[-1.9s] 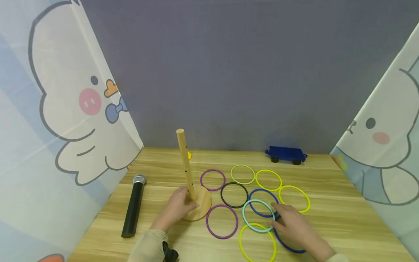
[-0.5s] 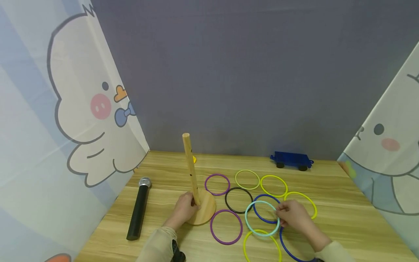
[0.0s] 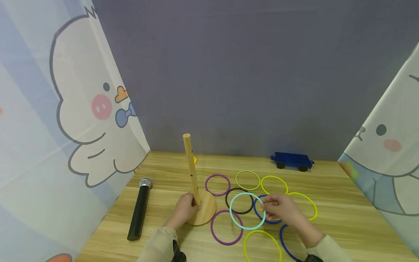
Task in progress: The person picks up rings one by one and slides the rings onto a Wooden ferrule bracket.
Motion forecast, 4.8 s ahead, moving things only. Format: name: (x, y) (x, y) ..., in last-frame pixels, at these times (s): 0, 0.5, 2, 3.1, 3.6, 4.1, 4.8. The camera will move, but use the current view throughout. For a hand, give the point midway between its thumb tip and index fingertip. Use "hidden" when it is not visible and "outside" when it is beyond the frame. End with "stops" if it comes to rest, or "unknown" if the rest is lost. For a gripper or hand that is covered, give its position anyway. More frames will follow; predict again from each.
light cyan ring: (247, 211) (232, 205) (194, 151) (203, 179) (204, 193) (204, 199) (203, 204)
left hand: (197, 210) (197, 210) (197, 210) (198, 209) (196, 211) (198, 211) (187, 214)
right hand: (262, 210) (247, 202) (213, 146) (217, 177) (217, 190) (218, 197) (214, 203)

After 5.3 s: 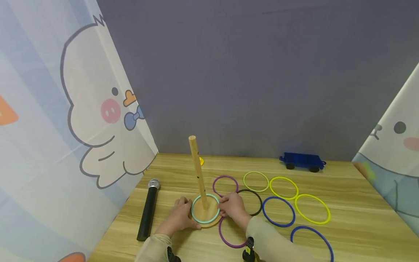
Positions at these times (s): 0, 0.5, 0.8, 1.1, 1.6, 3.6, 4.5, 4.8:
dark blue ring: (312, 246) (312, 246) (312, 246) (312, 246) (312, 246) (305, 241) (267, 217) (258, 211)
right hand: (217, 210) (225, 210) (241, 213) (264, 219) (297, 231) (325, 243) (283, 213) (275, 208)

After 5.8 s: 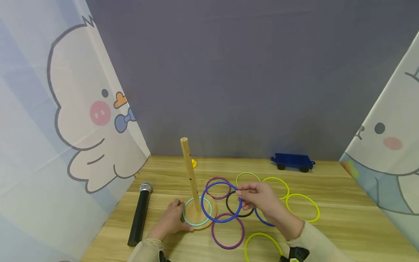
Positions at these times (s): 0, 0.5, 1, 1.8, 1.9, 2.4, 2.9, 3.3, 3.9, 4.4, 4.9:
dark blue ring: (221, 202) (211, 187) (202, 169) (194, 151) (194, 156) (200, 179) (201, 193) (200, 206) (198, 209) stops
right hand: (237, 195) (227, 180) (219, 161) (211, 146) (210, 150) (214, 175) (214, 190) (212, 203) (209, 209) (218, 210) (245, 221)

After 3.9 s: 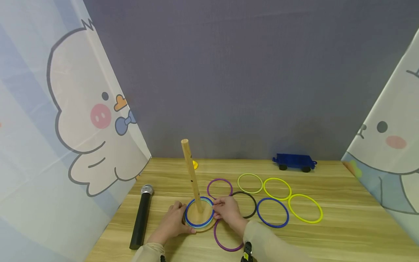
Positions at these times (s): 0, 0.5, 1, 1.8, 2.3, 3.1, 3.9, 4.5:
yellow ring: (267, 256) (267, 256) (267, 256) (267, 256) (267, 255) (269, 248) (252, 230) (240, 218)
right hand: (211, 211) (221, 212) (248, 223) (278, 251) (280, 252) (282, 247) (268, 229) (258, 216)

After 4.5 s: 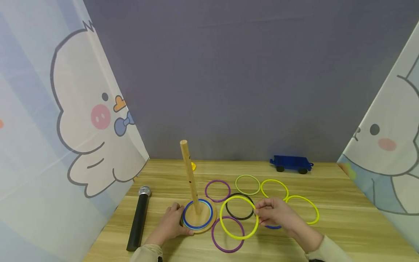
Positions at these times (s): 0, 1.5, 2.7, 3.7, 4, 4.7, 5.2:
yellow ring: (239, 218) (210, 173) (191, 153) (197, 195) (198, 206) (197, 213) (197, 215)
right hand: (256, 216) (228, 168) (208, 149) (211, 195) (212, 205) (210, 213) (221, 216)

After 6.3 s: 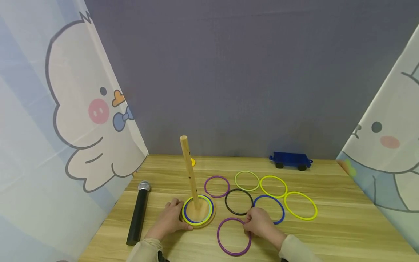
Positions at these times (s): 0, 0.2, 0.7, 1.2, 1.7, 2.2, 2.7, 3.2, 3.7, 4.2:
purple ring: (234, 237) (236, 236) (237, 230) (233, 212) (229, 199) (219, 188) (207, 173) (197, 158) (192, 149) (195, 159)
right hand: (248, 234) (249, 234) (249, 227) (246, 207) (242, 193) (234, 181) (223, 165) (215, 151) (211, 145) (212, 154)

